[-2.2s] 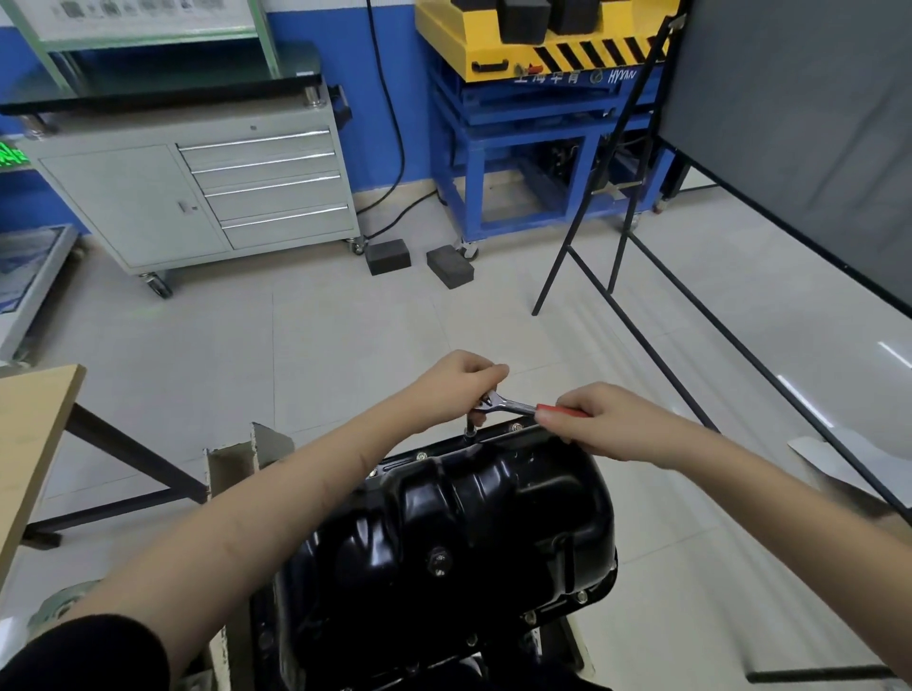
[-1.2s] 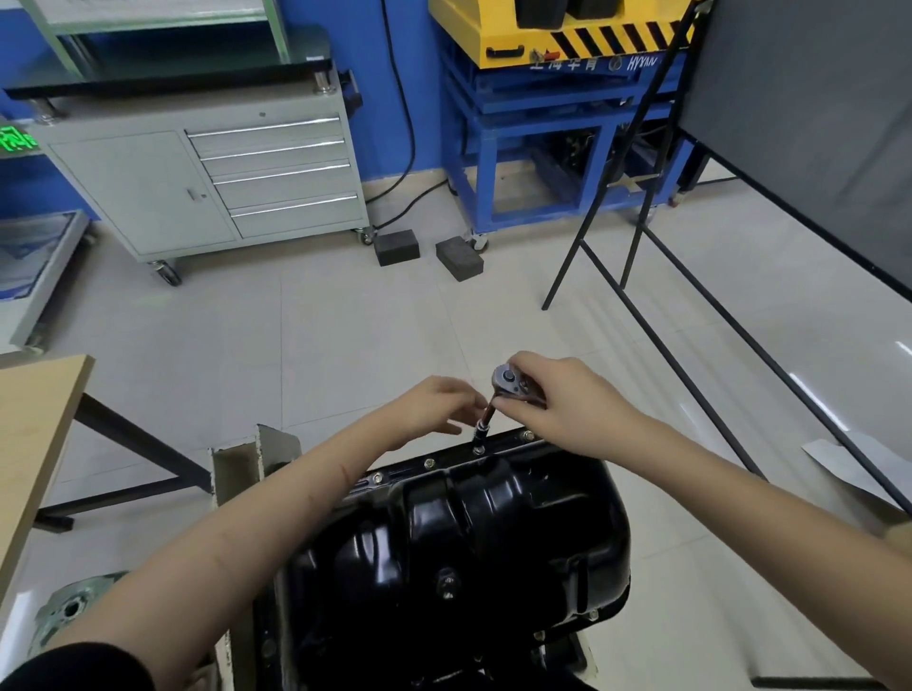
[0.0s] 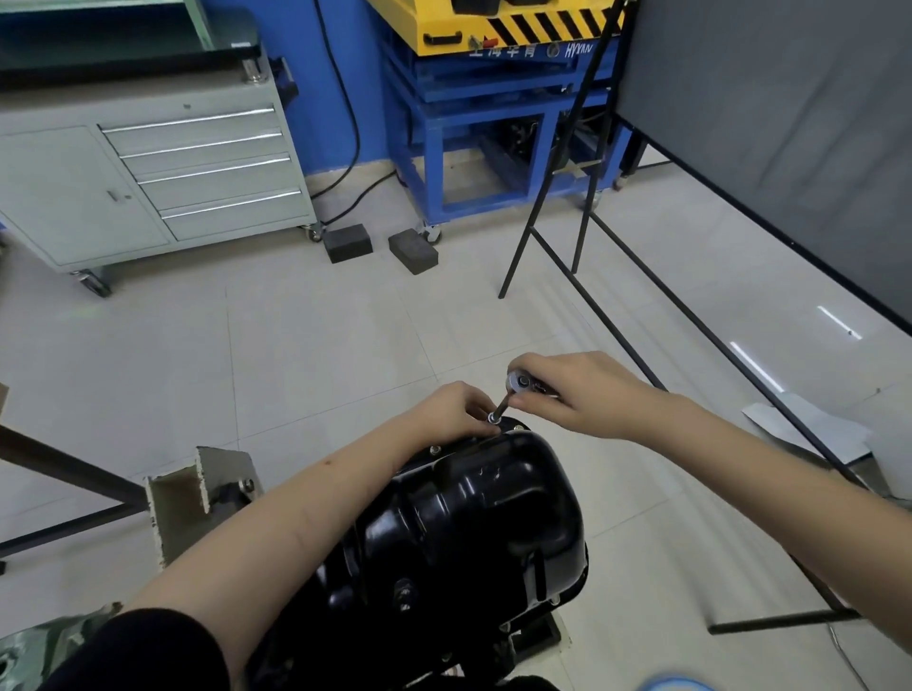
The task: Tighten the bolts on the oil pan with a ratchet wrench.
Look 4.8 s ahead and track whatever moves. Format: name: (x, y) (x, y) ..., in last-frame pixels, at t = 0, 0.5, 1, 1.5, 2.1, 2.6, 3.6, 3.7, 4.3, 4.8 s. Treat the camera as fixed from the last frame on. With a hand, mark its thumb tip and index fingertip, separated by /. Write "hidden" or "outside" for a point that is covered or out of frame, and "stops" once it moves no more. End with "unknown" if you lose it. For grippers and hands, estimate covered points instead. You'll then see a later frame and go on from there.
ratchet wrench with red handle: (536, 385) (543, 399) (537, 381) (530, 367) (545, 368) (552, 388) (492, 309) (487, 309) (460, 298) (472, 300)
small silver bolt: (453, 444) (453, 444) (453, 444) (453, 444) (453, 444) (453, 444) (453, 444) (453, 444) (467, 430) (479, 418)
left hand: (497, 430)/(498, 425) (484, 417)/(487, 421) (468, 399)/(481, 403) (490, 421)/(495, 410) (503, 418)/(490, 421) (477, 426)/(481, 414) (465, 312)/(463, 358) (455, 304)/(444, 350) (416, 292)/(411, 347) (430, 294)/(423, 347)
right hand: (506, 392)/(513, 382) (511, 407)/(511, 392) (514, 395)/(533, 384) (504, 378)/(519, 363) (510, 401)/(505, 380) (529, 397)/(530, 377) (468, 315)/(463, 315) (469, 314)/(465, 286) (461, 434)/(445, 435) (483, 418)/(479, 415)

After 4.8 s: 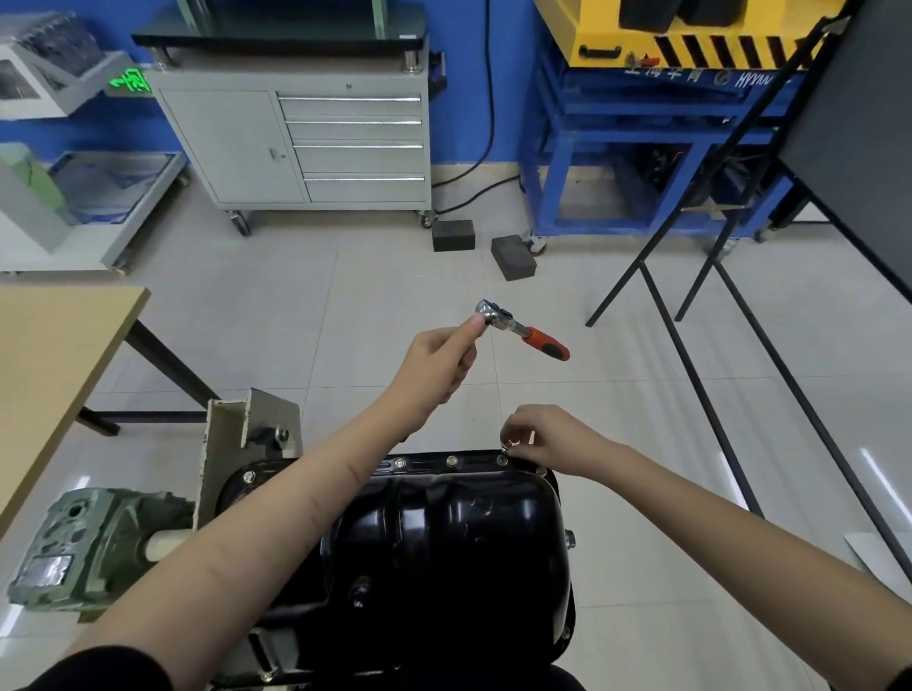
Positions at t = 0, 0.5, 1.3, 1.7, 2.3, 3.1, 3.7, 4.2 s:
ratchet wrench with red handle: (519, 329) (528, 338) (537, 340) (538, 339) (541, 340) (548, 331) stops
left hand: (480, 312)/(456, 362) (493, 319)/(465, 365) (503, 322)/(473, 366) (504, 322)/(477, 369) (507, 322)/(481, 370) (508, 314)/(484, 362) stops
right hand: (508, 446)/(505, 442) (503, 456)/(510, 450) (496, 458)/(507, 451) (503, 446)/(495, 435) (503, 452)/(509, 446) (504, 450)/(503, 450) (492, 451)/(508, 443) (490, 455)/(516, 448)

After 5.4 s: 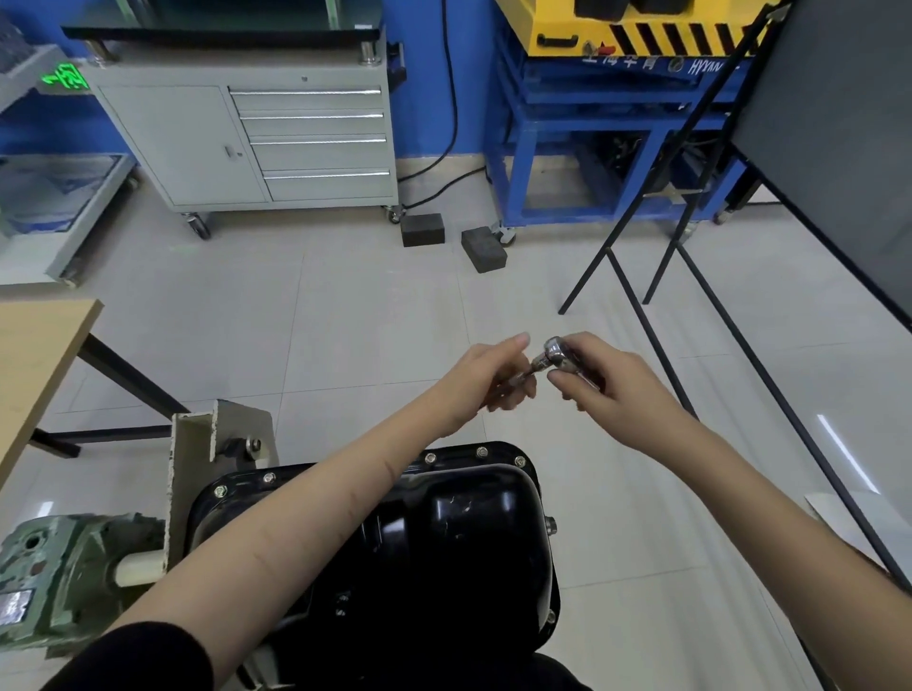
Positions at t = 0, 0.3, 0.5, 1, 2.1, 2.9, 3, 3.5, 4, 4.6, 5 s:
ratchet wrench with red handle: (570, 362) (571, 388) (561, 393) (549, 402) (526, 421) (527, 419) (522, 418) (521, 422) (539, 401) (522, 420) (553, 470)
left hand: (534, 337)/(532, 394) (469, 358)/(490, 391) (476, 378)/(489, 414) (483, 394)/(498, 414) (510, 430)/(491, 433) (508, 433)/(485, 437) (505, 431)/(483, 435) (515, 438)/(490, 443) (513, 432)/(493, 436) (509, 435)/(488, 440) (498, 428)/(482, 437)
right hand: (547, 375)/(546, 362) (551, 401)/(560, 393) (539, 404)/(550, 396) (526, 413)/(532, 400) (496, 424)/(518, 406) (483, 426)/(518, 407) (485, 421)/(518, 397) (491, 430)/(515, 419) (507, 412)/(500, 401) (483, 428)/(510, 405) (481, 411)/(524, 426)

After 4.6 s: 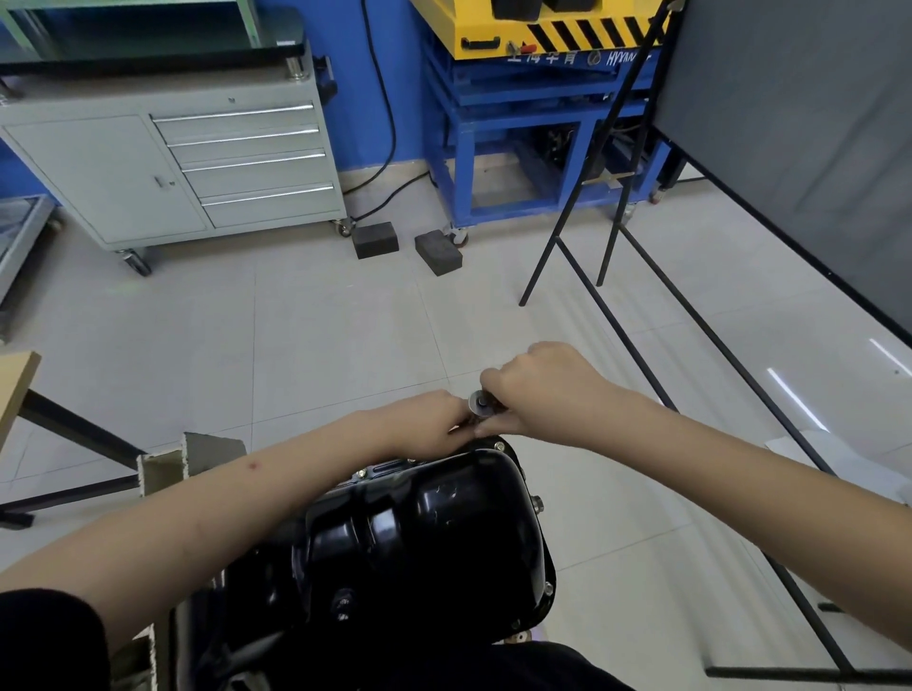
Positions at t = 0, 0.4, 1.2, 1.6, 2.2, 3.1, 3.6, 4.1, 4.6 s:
ratchet wrench with red handle: (494, 405) (530, 447) (494, 408) (493, 401) (497, 402) (503, 406) (492, 397) (504, 390) (498, 368)
right hand: (459, 417)/(481, 392) (454, 401)/(497, 409) (452, 418)/(485, 390) (462, 416)/(482, 386) (463, 402)/(491, 383) (467, 414)/(496, 393) (465, 404)/(479, 381) (482, 394)/(473, 380) (481, 392)/(461, 384)

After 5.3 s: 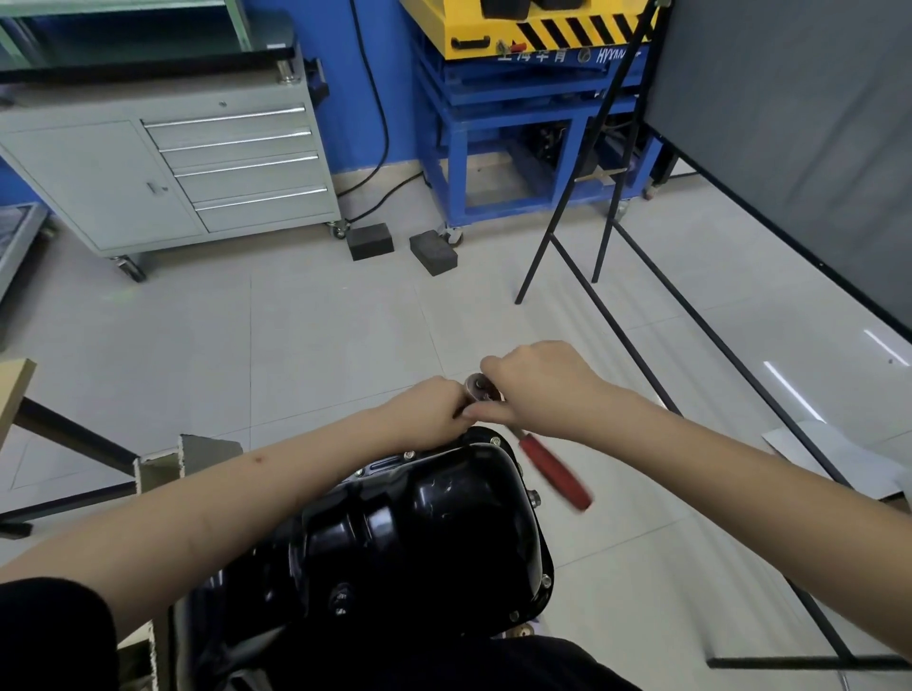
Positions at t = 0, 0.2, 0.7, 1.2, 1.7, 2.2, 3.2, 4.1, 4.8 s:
ratchet wrench with red handle: (520, 433) (489, 353) (483, 395) (527, 434) (520, 418) (484, 397) (502, 380) (524, 429) (483, 397)
right hand: (458, 401)/(488, 380) (472, 387)/(459, 383) (457, 411)/(476, 383) (455, 412)/(488, 389) (461, 405)/(491, 389) (464, 401)/(461, 382) (472, 393)/(470, 376) (459, 417)/(483, 376) (450, 398)/(478, 369)

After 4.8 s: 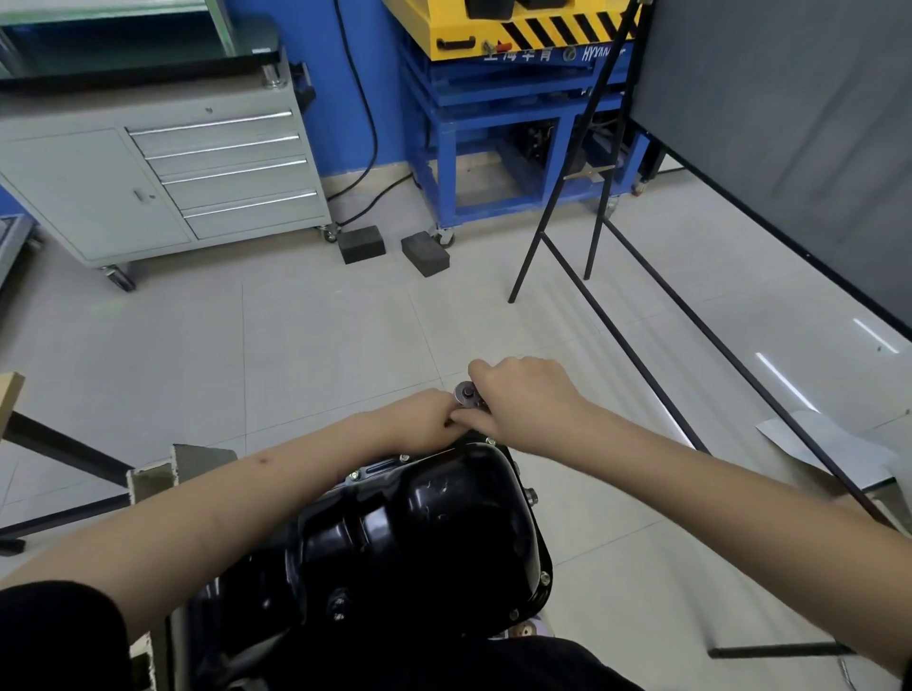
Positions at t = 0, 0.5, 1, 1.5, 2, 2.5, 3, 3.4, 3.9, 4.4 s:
ratchet wrench with red handle: (476, 398) (494, 396) (493, 415) (547, 385) (540, 395) (548, 399) (553, 387) (554, 384) (552, 386) (532, 396)
left hand: (462, 418)/(454, 432) (472, 420)/(455, 431) (462, 428)/(453, 436) (529, 414)/(505, 424) (519, 420)/(496, 429) (514, 415)/(492, 425) (522, 418)/(495, 428) stops
right hand: (442, 400)/(470, 370) (450, 406)/(464, 377) (445, 418)/(465, 406) (507, 391)/(524, 389) (501, 399)/(516, 397) (504, 409)/(506, 388) (519, 398)/(512, 384) (519, 397)/(509, 381) (516, 396)/(512, 384) (507, 394)/(521, 375)

